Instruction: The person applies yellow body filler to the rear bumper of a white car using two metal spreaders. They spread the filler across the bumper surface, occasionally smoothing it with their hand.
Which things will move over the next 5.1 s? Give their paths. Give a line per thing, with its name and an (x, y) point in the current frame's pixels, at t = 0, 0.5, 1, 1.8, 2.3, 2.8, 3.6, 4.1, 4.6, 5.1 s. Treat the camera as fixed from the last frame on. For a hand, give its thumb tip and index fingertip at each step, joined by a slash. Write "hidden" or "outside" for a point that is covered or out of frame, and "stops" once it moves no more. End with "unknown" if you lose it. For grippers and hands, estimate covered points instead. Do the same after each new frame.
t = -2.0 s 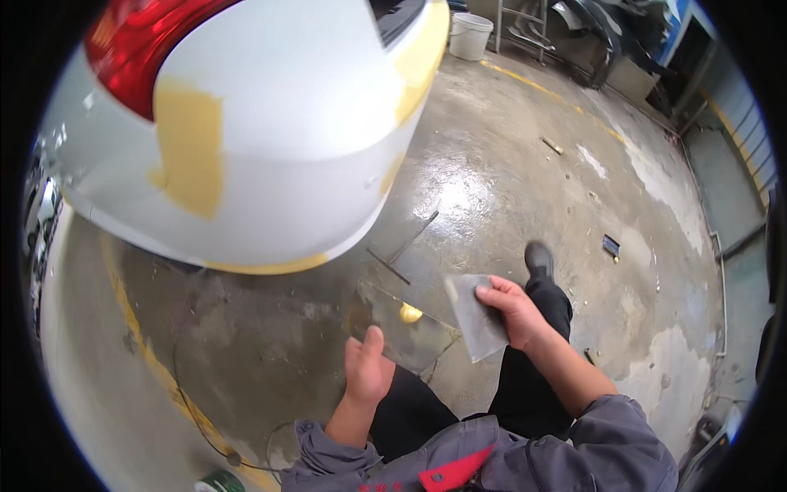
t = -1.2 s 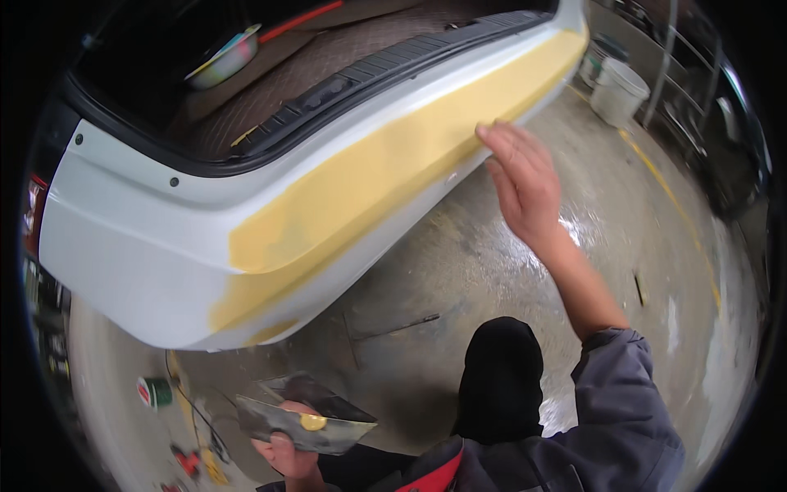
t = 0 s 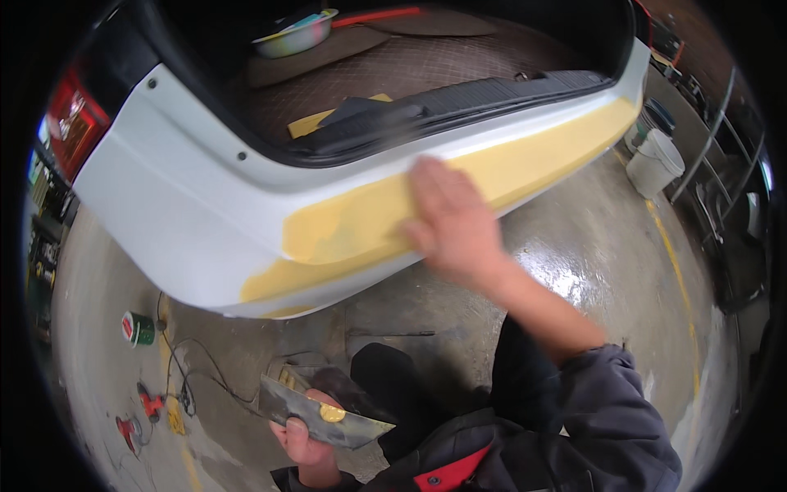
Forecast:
large metal spreader with yellow filler: (320, 416) (339, 397) (378, 439) (368, 440) (379, 438) (365, 440) (434, 338) (490, 319) (500, 312) (496, 337)
small rectangular metal spreader: (338, 389) (362, 365) (388, 407) (377, 407) (391, 404) (391, 407) (458, 325) (501, 308) (513, 300) (509, 321)
left hand: (290, 422)/(303, 398) (310, 401)/(321, 378) (352, 460)/(356, 432) (344, 460)/(347, 427) (356, 459)/(362, 429) (335, 448)/(351, 428) (411, 315)/(411, 314) (471, 273)/(452, 276) (484, 268)/(458, 265) (477, 291)/(446, 279)
right hand: (398, 230)/(407, 172) (520, 172)/(518, 144) (394, 272)/(386, 209) (419, 263)/(415, 200) (358, 271)/(350, 214) (366, 245)/(369, 218) (585, 139)/(573, 125) (616, 113)/(606, 104) (591, 121)/(591, 104) (601, 103)/(606, 95)

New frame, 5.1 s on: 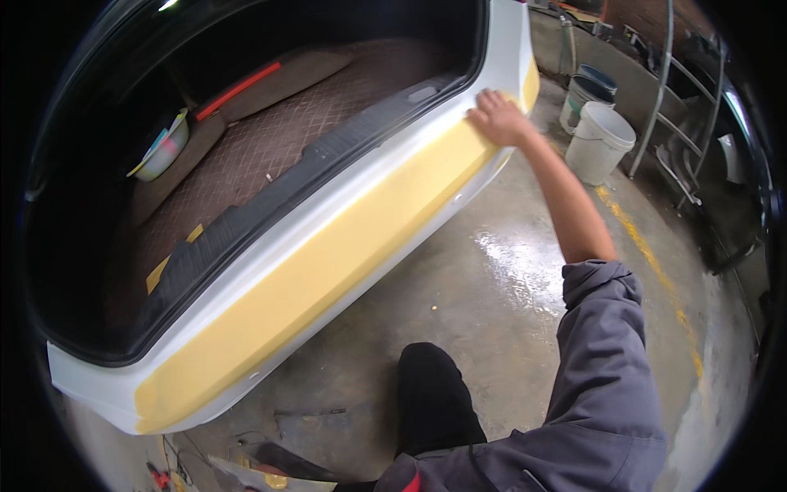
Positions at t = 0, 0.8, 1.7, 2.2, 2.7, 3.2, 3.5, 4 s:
large metal spreader with yellow filler: (264, 478) outside (183, 491) outside (158, 466) (167, 457) (162, 465) (110, 422)
small rectangular metal spreader: (289, 462) (260, 470) (185, 479) (186, 484) (191, 453) (176, 459) (181, 457) (165, 424)
left hand: (225, 452)/(224, 431) outside/(251, 483) (168, 489)/(187, 489) outside (151, 472)/(155, 455) (170, 466)/(166, 449) (165, 479)/(151, 463) (107, 446)/(94, 421)
right hand: (467, 114)/(480, 96) (400, 197)/(399, 161) (184, 440)/(152, 404) outside/(209, 470) (199, 463)/(183, 446) (171, 435)/(164, 440) (179, 433)/(168, 439) (170, 405)/(154, 413)

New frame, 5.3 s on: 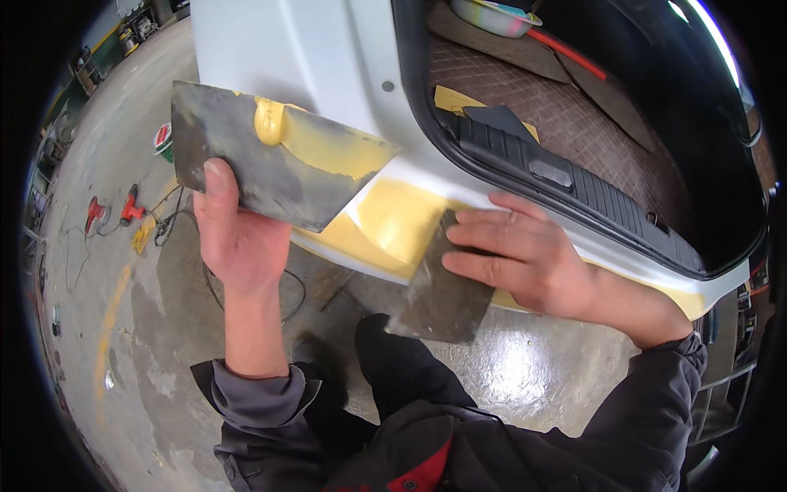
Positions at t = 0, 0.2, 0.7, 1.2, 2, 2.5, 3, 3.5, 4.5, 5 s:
large metal spreader with yellow filler: (273, 153) (283, 152) (327, 196) (272, 148) (287, 145) (287, 146) (285, 144) (287, 147) stops
small rectangular metal spreader: (445, 278) (452, 272) (422, 271) (432, 260) (459, 276) (420, 280) (406, 256) (404, 256) (417, 269) (396, 248)
left hand: (191, 174)/(228, 117) (201, 178)/(227, 122) (335, 200)/(322, 257) (200, 173)/(240, 129) (207, 167)/(239, 116) (208, 163)/(244, 113) (204, 165)/(241, 115) (202, 168)/(241, 117) (209, 169)/(250, 118) (212, 168)/(248, 119)
right hand: (488, 272)/(457, 257) (496, 268)/(464, 253) (482, 265)/(446, 247) (481, 250)/(446, 241) (505, 272)/(468, 260) (479, 277)/(433, 264) (456, 251)/(414, 239) (460, 249)/(411, 242) (461, 274)/(419, 253) (445, 247)/(404, 233)

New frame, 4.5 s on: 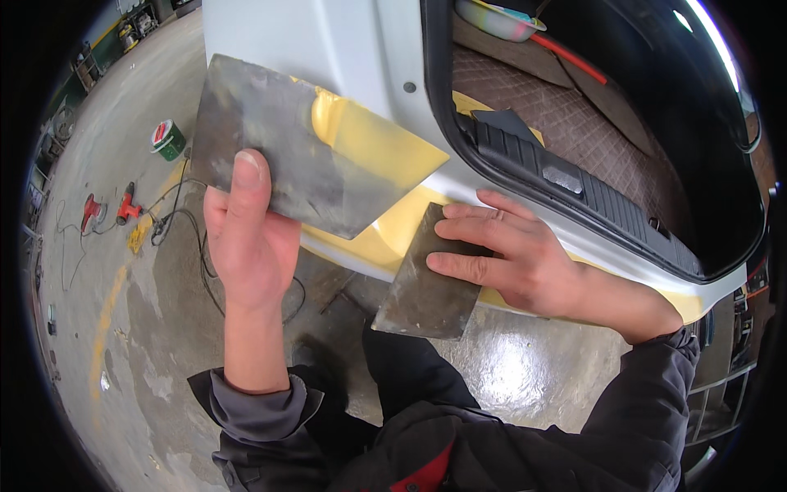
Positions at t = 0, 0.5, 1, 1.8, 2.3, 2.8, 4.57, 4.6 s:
large metal spreader with yellow filler: (307, 145) (306, 146) (304, 148) (304, 149) (305, 151) (306, 154) (296, 156) (293, 157)
small rectangular metal spreader: (432, 273) (412, 252) (444, 263) (418, 246) (411, 243) (430, 255) (451, 263) (453, 264)
right hand: (474, 278)/(435, 257) (459, 251)/(422, 237) (496, 260)/(449, 255) (467, 245)/(425, 238) (461, 247)/(421, 233) (482, 254)/(439, 248) (509, 263)/(460, 257) (512, 263)/(464, 258)

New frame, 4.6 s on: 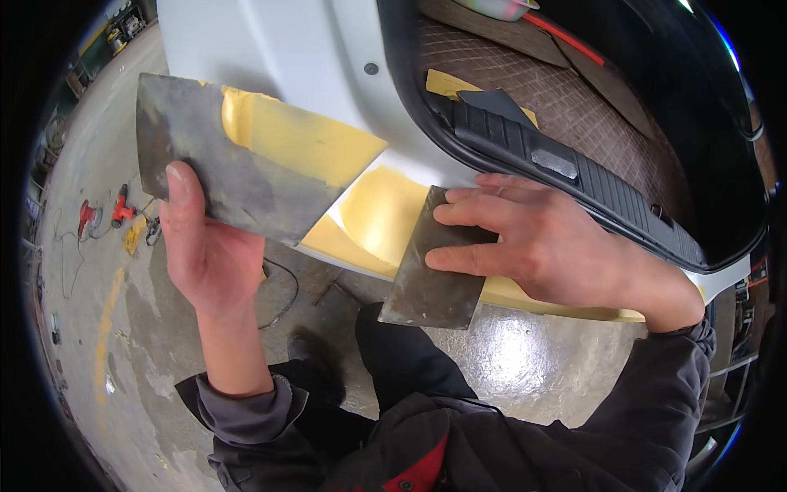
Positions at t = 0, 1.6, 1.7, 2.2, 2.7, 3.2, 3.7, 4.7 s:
large metal spreader with yellow filler: (253, 156) (368, 329) (365, 342) (276, 334) (155, 360) (176, 357) (454, 348) (357, 317)
small rectangular metal spreader: (437, 261) (614, 205) (593, 173) (526, 273) (384, 216) (395, 232) (560, 352) (473, 415)
left hand: (161, 188)/(196, 117) (297, 317)/(369, 263) (279, 328)/(326, 275) (209, 342)/(237, 301) (139, 373)/(149, 357) (150, 369)/(159, 339) (396, 356)/(418, 305) (327, 315)/(354, 271)
right hand: (502, 259)/(447, 254) (613, 259)/(602, 236) (607, 209)/(584, 185) (527, 289)/(502, 258) (437, 216)/(392, 205) (453, 231)/(407, 223) (561, 376)/(568, 363) (493, 427)/(504, 397)

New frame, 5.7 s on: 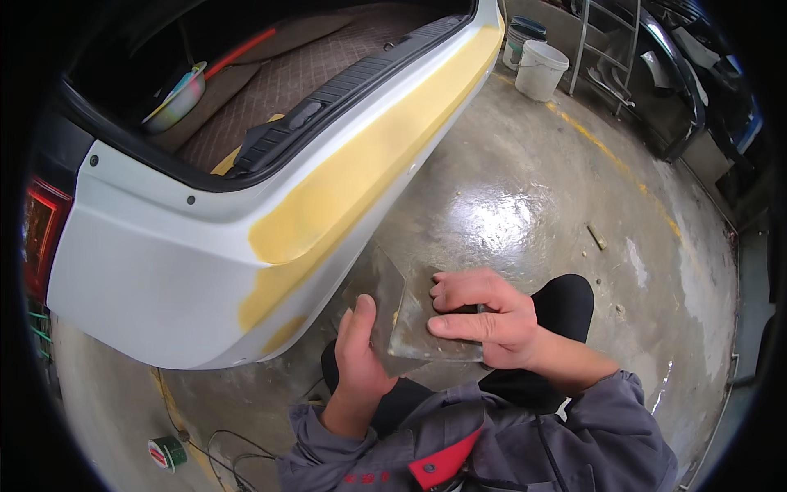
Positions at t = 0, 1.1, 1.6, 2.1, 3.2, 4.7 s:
large metal spreader with yellow filler: (375, 307) (112, 352) (109, 352) (116, 371) (124, 366) (337, 352)
small rectangular metal spreader: (437, 320) (400, 248) (373, 232) (366, 228) (348, 267) (370, 320)
left hand: (355, 295)/(396, 283) (88, 375)/(89, 309) (82, 361)/(108, 333) (85, 373)/(110, 356) (91, 373)/(108, 345) (284, 341)/(324, 319)
right hand: (448, 328)/(433, 323) (429, 272)/(402, 255) (376, 266)/(351, 254) (366, 260)/(344, 249) (344, 301)/(320, 284) (404, 345)/(360, 331)

